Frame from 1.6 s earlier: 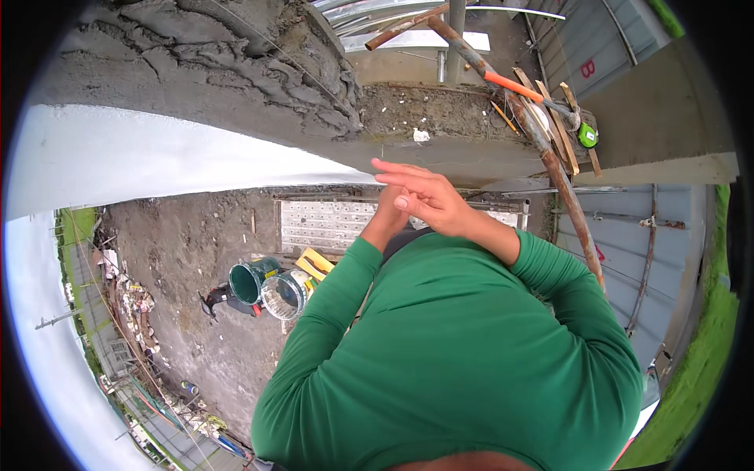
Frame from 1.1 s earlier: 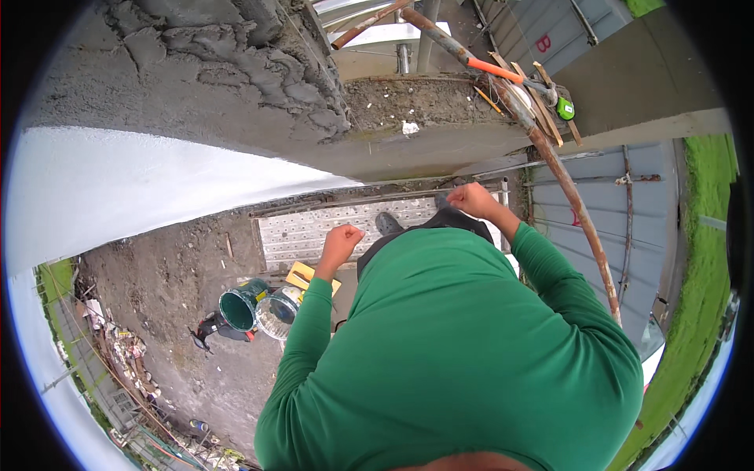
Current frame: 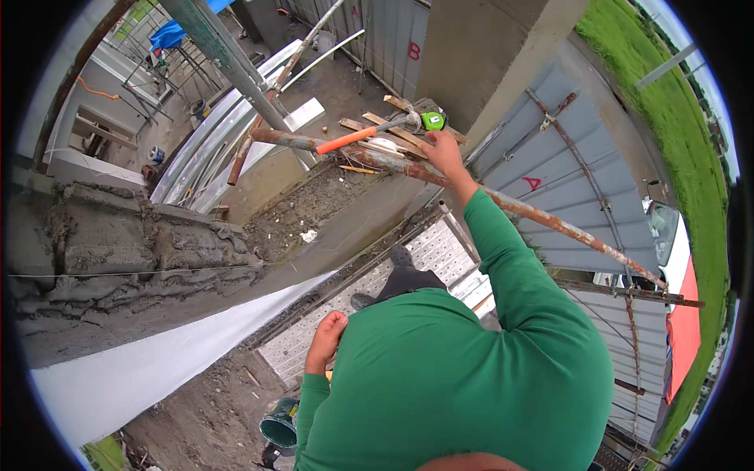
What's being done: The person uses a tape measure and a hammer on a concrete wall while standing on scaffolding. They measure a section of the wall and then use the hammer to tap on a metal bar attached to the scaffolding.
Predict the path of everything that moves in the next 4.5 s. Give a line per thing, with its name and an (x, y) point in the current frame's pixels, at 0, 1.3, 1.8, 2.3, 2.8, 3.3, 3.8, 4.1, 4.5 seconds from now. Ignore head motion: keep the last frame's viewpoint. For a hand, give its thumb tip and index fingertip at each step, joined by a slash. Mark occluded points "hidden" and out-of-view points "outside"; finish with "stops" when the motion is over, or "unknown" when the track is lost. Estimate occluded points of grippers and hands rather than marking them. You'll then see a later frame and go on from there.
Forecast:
green tape measure: (432, 120) (428, 123) (440, 116) (454, 107) (382, 246) (433, 211) (458, 168) (463, 165) (482, 141)
left hand: (345, 319)/(346, 323) (368, 277)/(369, 273) (368, 275)/(366, 268) (365, 268)/(363, 265) (372, 246)/(371, 249) (348, 253)/(345, 257) (314, 250)/(318, 251) (322, 249)/(326, 252) (317, 241)/(323, 244)
right hand: (421, 147)/(428, 134) (422, 135)/(427, 116) (430, 117)/(446, 107) (446, 103)/(451, 98) (380, 261)/(373, 242) (427, 215)/(436, 210) (457, 168)/(458, 163) (460, 168)/(462, 163) (483, 144)/(485, 137)

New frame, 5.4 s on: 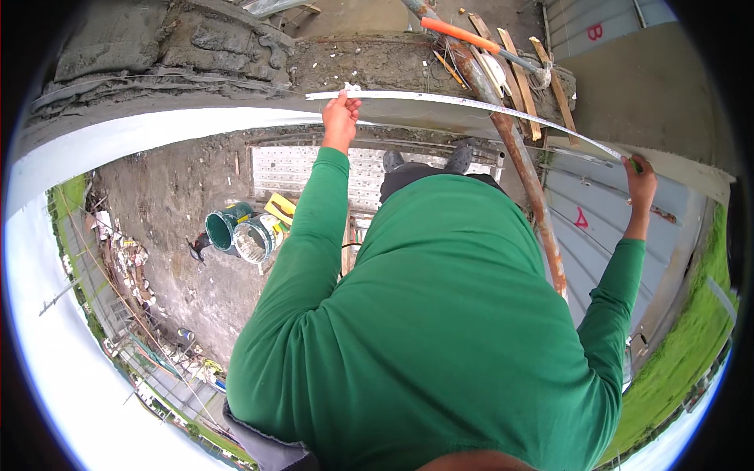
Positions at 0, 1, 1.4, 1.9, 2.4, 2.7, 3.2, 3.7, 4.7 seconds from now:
green tape measure: (634, 165) (623, 158) (621, 153) (620, 157) (622, 160) (619, 158) (615, 155) (612, 152) (619, 161)
left hand: (343, 90)/(346, 94) (323, 85)/(330, 91) (320, 87)/(327, 93) (333, 88)/(339, 92) (332, 84)/(338, 86) (323, 84)/(328, 87) (318, 82)/(324, 88) (316, 79)/(323, 86) (328, 83)/(332, 87)
right hand: (626, 158)/(636, 157) (616, 150)/(625, 154) (616, 144)/(625, 150) (613, 148)/(621, 147) (613, 150)/(622, 152) (610, 148)/(619, 151) stops

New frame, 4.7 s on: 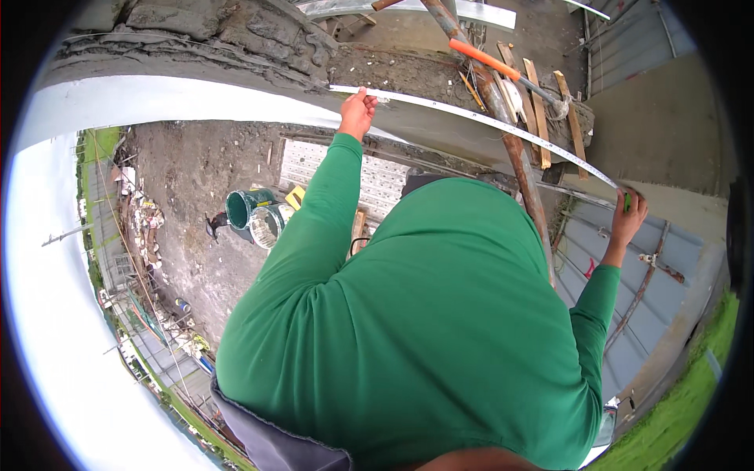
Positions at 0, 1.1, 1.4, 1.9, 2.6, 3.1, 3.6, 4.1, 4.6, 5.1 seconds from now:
green tape measure: (627, 200) (628, 197) (629, 196) (625, 195) (620, 191) (625, 196) (558, 202) (494, 183) (431, 155) (416, 114)
left hand: (362, 87)/(366, 92) (364, 88)/(368, 92) (362, 88)/(366, 92) (353, 86)/(359, 92) (349, 83)/(355, 90) (354, 91)/(357, 94) (433, 124)/(435, 125) (461, 177)/(463, 178) (432, 151)/(447, 155) (422, 127)/(414, 101)
right hand: (622, 191)/(630, 188) (622, 186)/(632, 192) (621, 186)/(632, 191) (620, 186)/(629, 192) (619, 184)/(629, 189) (618, 188)/(628, 190) (547, 200)/(555, 199) (484, 159)/(490, 166) (423, 173)/(431, 139) (441, 185)/(455, 165)

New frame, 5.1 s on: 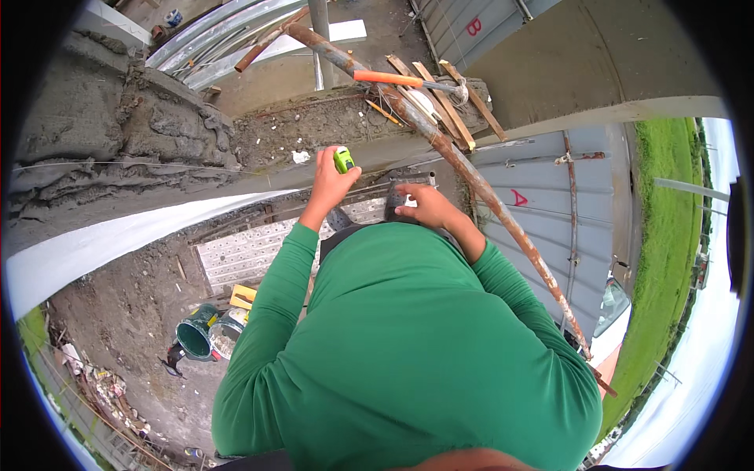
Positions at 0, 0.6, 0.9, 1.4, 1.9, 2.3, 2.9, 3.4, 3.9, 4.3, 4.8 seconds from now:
green tape measure: (343, 159) (347, 118) (342, 113) stops
left hand: (355, 168)/(336, 147) (353, 133)/(349, 105) (352, 139)/(346, 122) (334, 201)/(334, 201) (322, 200)/(321, 200) (317, 199)/(315, 201) (312, 205)/(310, 206) (326, 191)/(325, 190) (326, 201)/(324, 201) (353, 170)/(344, 172) (402, 102)/(402, 87)
right hand: (399, 211)/(398, 187) (430, 233)/(435, 230) (405, 200)/(406, 193) (306, 235)/(312, 232) (304, 225)/(306, 223) (301, 225)/(301, 224) (459, 171)/(457, 170) (471, 176)/(469, 176) (472, 177)/(471, 177) (472, 177)/(474, 175) (475, 178)/(477, 175)

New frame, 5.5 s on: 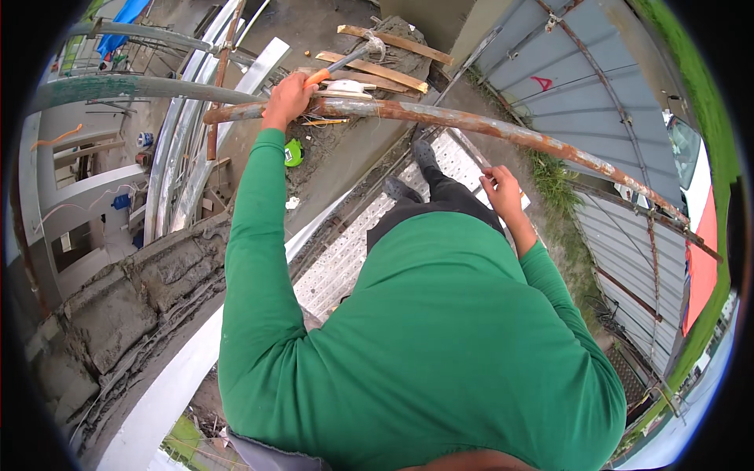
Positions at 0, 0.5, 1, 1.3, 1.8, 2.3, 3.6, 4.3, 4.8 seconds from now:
claw hammer with orange handle: (328, 72) (334, 72) (483, 196) (484, 200) (470, 193) (447, 137) (531, 168) (506, 109) (510, 92)
left hand: (316, 85)/(307, 81) (324, 91)/(316, 85) (460, 186)/(459, 175) (428, 95)/(426, 92) (433, 105)/(430, 97) (431, 107)/(428, 95) (439, 101)/(436, 94) (440, 99)/(434, 92) (437, 98)/(429, 93)
right hand: (482, 179)/(484, 172) (460, 174)/(460, 166) (485, 181)/(477, 184) (489, 177)/(486, 180) (485, 186)/(477, 183) (457, 126)/(451, 129) (534, 196)/(535, 188) (500, 109)/(501, 115) (508, 89)/(508, 93)

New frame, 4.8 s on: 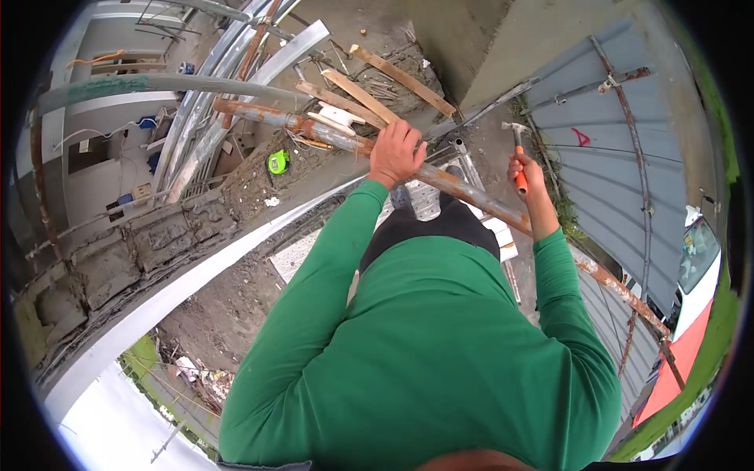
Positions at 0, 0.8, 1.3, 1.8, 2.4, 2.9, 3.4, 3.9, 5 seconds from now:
claw hammer with orange handle: (518, 155) (569, 136) (589, 142) (569, 142) (612, 155) (541, 139) (490, 144) (592, 152) (601, 148)
right hand: (518, 152)/(516, 156) (553, 129)/(550, 134) (574, 134)/(571, 137) (558, 136)/(556, 140) (599, 147)/(595, 149) (537, 133)/(539, 138) (511, 142)/(510, 148) (579, 140)/(570, 144) (586, 143)/(589, 146)

